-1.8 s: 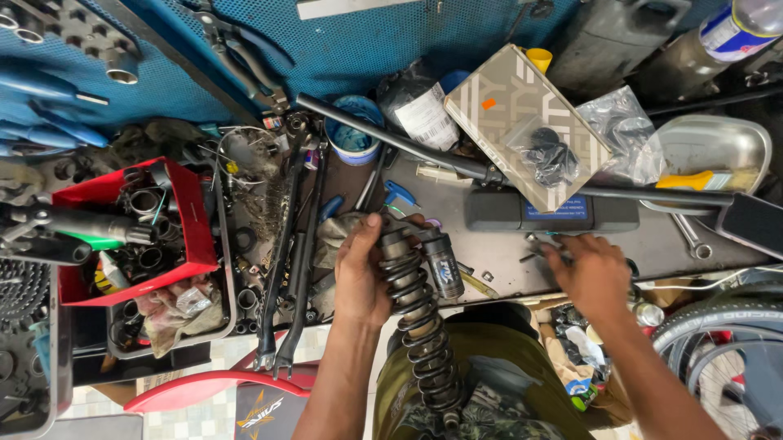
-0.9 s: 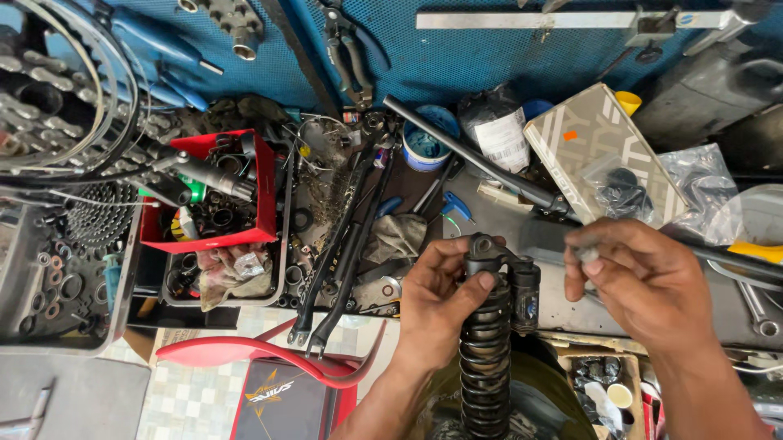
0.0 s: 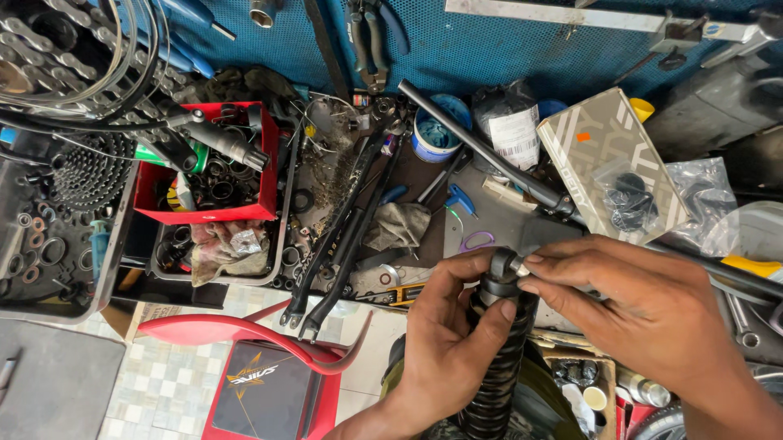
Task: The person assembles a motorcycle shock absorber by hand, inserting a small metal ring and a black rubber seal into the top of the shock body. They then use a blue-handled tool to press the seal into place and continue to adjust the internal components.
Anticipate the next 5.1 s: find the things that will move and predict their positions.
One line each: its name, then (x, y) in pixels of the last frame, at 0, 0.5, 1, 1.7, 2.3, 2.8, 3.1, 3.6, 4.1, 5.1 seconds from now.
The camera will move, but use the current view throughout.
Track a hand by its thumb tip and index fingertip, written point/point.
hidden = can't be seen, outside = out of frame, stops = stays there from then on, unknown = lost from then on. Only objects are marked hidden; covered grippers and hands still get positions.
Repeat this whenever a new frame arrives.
black coil-spring shock absorber: (499, 348) (509, 354) (524, 356) (528, 359) (525, 353) (505, 341) (476, 319) (465, 313) (463, 321) (478, 341)
small silver metal bushing: (520, 268) (529, 268) (548, 272) (556, 281) (548, 281) (536, 280) hidden hidden hidden (458, 254)
small silver metal bushing: (531, 301) (531, 301) (531, 301) (531, 301) (531, 301) (531, 301) (531, 301) (531, 301) (524, 300) (568, 272)
left hand: (508, 309)/(493, 264) (520, 315)/(507, 268) (535, 316)/(528, 270) (543, 325)/(531, 282) (531, 320)/(520, 277) (513, 276)/(505, 255) (452, 211)/(462, 218) (427, 199)/(469, 202) (422, 226)/(459, 236) (444, 246)/(487, 277)
right hand: (537, 289)/(543, 266) (538, 298)/(553, 270) (552, 309)/(580, 279) (555, 312)/(581, 289) (564, 289)/(548, 235) (542, 284)/(532, 237) (541, 335)/(519, 308) (496, 407)/(469, 339) (529, 303)/(539, 287) (567, 293)/(582, 255)

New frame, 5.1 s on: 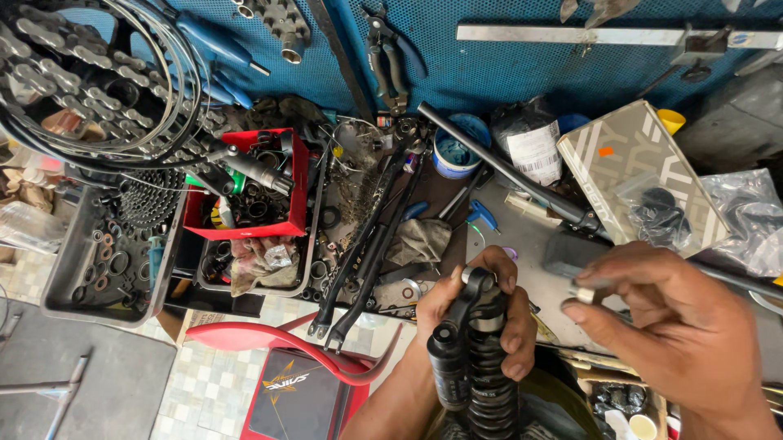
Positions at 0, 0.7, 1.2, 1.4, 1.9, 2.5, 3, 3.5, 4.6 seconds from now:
black coil-spring shock absorber: (486, 361) (488, 366) (491, 366) (492, 366) (495, 376) (504, 382) (501, 396) (511, 388) (519, 375)
small silver metal bushing: (467, 275) (474, 284) (476, 281) (478, 283) (483, 294) (493, 307) (502, 320) (511, 306) (516, 295)
small silver metal bushing: (585, 295) (503, 297) (507, 302) (509, 303) (515, 309) (521, 319) (530, 347) (536, 331) (547, 304)
left hand: (454, 266)/(497, 298) (458, 271)/(508, 296) (461, 270)/(504, 292) (461, 275)/(509, 286) (468, 287)/(510, 291) (475, 297)/(513, 305) (484, 306)/(524, 352) (465, 310)/(539, 285) (497, 292)/(537, 300)
right hand: (581, 317)/(595, 279) (527, 323)/(518, 290) (520, 324)/(529, 297) (519, 329)/(531, 297) (521, 339)/(545, 316) (530, 348)/(541, 315) (550, 354)/(506, 276) (540, 344)/(508, 307) (562, 343)/(575, 288)

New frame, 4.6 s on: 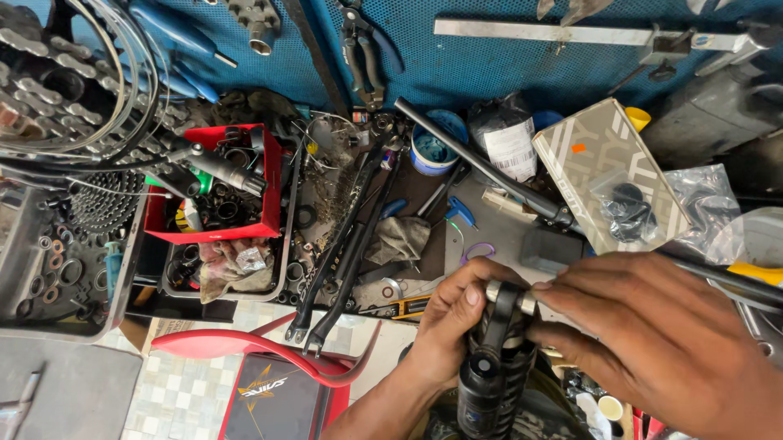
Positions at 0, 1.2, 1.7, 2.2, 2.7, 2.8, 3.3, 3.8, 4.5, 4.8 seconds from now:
black coil-spring shock absorber: (499, 370) (509, 392) (509, 389) (513, 324) (506, 373) (508, 370) (517, 373) (519, 368) (547, 359) (559, 347)
small silver metal bushing: (493, 291) (514, 335) (514, 322) (527, 268) (512, 347) (518, 342) (528, 349) (529, 340) (582, 307) (584, 289)
small silver metal bushing: (527, 303) (555, 353) (548, 348) (548, 294) (522, 381) (526, 377) (534, 380) (538, 370) (616, 331) (617, 310)
left hand: (475, 289)/(513, 294) (490, 325)/(556, 347) (423, 298)/(494, 281) (569, 401)/(500, 250) (552, 420)/(506, 316) (557, 420)/(508, 317) (563, 415)/(517, 324) (574, 398)/(520, 311) (564, 394)/(542, 303) (574, 396)/(548, 293)
right hand: (540, 337)/(551, 283) (570, 366)/(540, 317) (568, 369)/(503, 318) (558, 302)/(518, 264) (523, 387)/(508, 329) (525, 385)/(515, 329) (544, 384)/(527, 336) (537, 377)/(527, 333) (664, 336)/(558, 301) (655, 317)/(566, 295)

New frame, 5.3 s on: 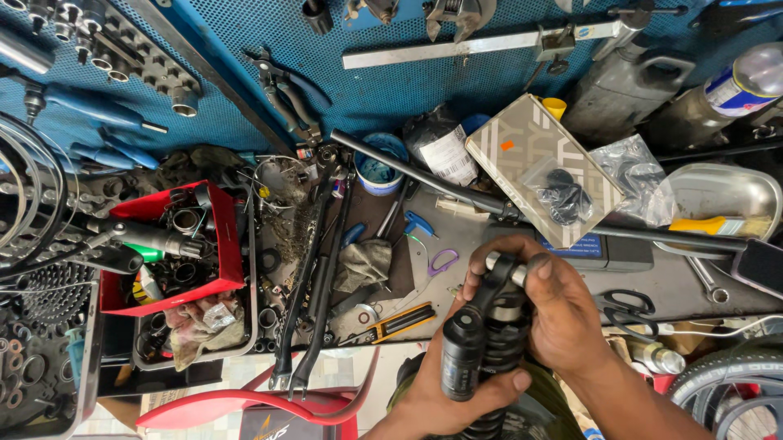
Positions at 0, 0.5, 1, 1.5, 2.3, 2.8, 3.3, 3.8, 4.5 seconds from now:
black coil-spring shock absorber: (493, 342) (489, 341) (497, 352) (499, 352) (438, 341) (430, 341) (437, 333) (452, 353) (451, 359)
small silver metal bushing: (493, 260) (484, 270) (497, 281) (504, 282) hidden hidden hidden hidden (428, 268)
small silver metal bushing: (520, 275) (518, 277) (529, 287) (540, 289) (452, 260) (414, 247) (415, 246) hidden hidden
left hand: (520, 384)/(496, 301) (525, 377)/(482, 308) (525, 390)/(483, 318) (535, 392)/(487, 314) (385, 335)/(434, 303) (374, 290)/(399, 261) (397, 291)/(408, 249) (460, 325)/(425, 268) (459, 342)/(426, 276)
right hand: (547, 266)/(482, 269) (523, 301)/(535, 253) (526, 297)/(530, 273) (604, 257)/(520, 236) (421, 247)/(421, 259) (423, 263)/(423, 255) (467, 275)/(487, 254) (432, 253)/(460, 256) (438, 269)/(453, 262)

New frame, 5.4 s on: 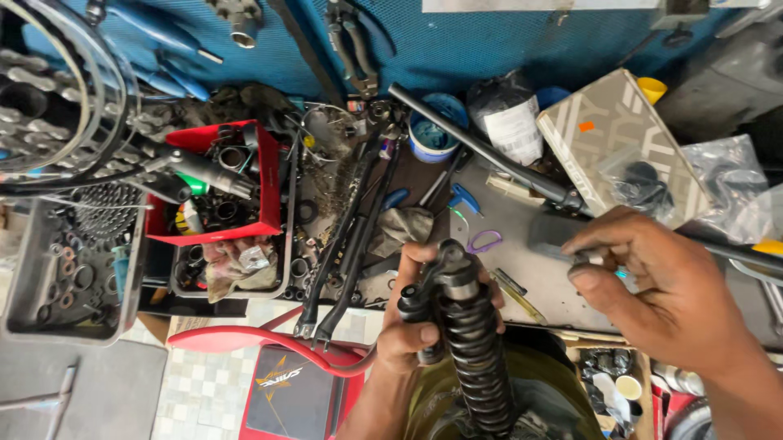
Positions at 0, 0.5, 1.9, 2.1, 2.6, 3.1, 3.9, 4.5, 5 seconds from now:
black coil-spring shock absorber: (471, 336) (463, 346) (479, 351) (483, 349) (484, 346) (486, 345) (504, 363) (519, 358) (506, 341)
small silver metal bushing: hidden hidden (462, 265) (466, 268) (469, 268) (475, 270) (507, 298) (524, 292) (512, 258)
small silver metal bushing: (595, 259) (584, 269) (499, 279) (499, 279) (501, 278) (503, 281) (537, 325) (554, 317) (543, 269)
left hand: (434, 333)/(434, 251) (418, 343)/(427, 258) (482, 368)/(453, 274) (486, 370)/(456, 277) (492, 366)/(462, 276) (493, 372)/(462, 286) (498, 409)/(487, 316) (505, 393)/(501, 317) (524, 354)/(498, 279)
right hand: (578, 278)/(577, 252) (574, 290)/(574, 254) (510, 303)/(524, 275) (507, 300)/(524, 275) (510, 306)/(529, 281) (515, 305)/(527, 277) (548, 346)/(496, 290) (565, 321)/(519, 281) (549, 293)/(519, 240)

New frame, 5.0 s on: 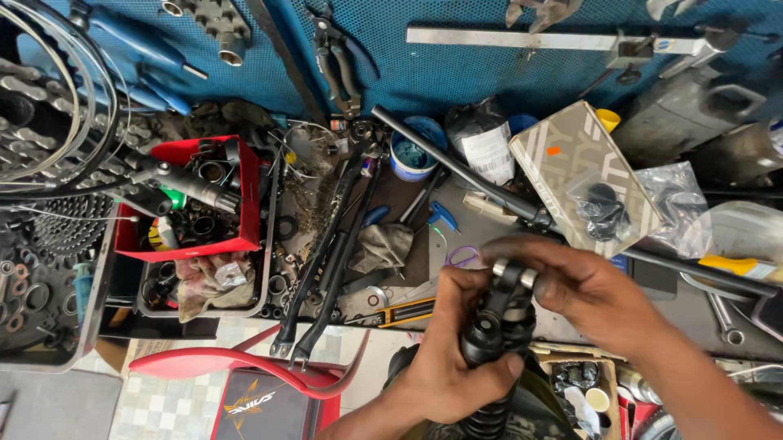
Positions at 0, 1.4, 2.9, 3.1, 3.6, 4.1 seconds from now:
black coil-spring shock absorber: (497, 346) (393, 362) (430, 337) (435, 338) (434, 347) (431, 348)
small silver metal bushing: (529, 277) (368, 277) (433, 240) (441, 240) (438, 246) (438, 251)
blue T-handle hex key: (442, 216) (442, 216) (508, 238) (485, 239) (460, 258) (580, 299)
left hand: (514, 358)/(489, 286) (340, 333)/(365, 295) (396, 301)/(423, 256) (400, 299)/(433, 254) (403, 308)/(445, 264) (401, 312)/(453, 279)
right hand: (535, 300)/(506, 249) (492, 297)/(500, 273) (519, 272)/(512, 252) (511, 262)/(507, 235) (499, 266)/(493, 246) (562, 284)/(560, 258)

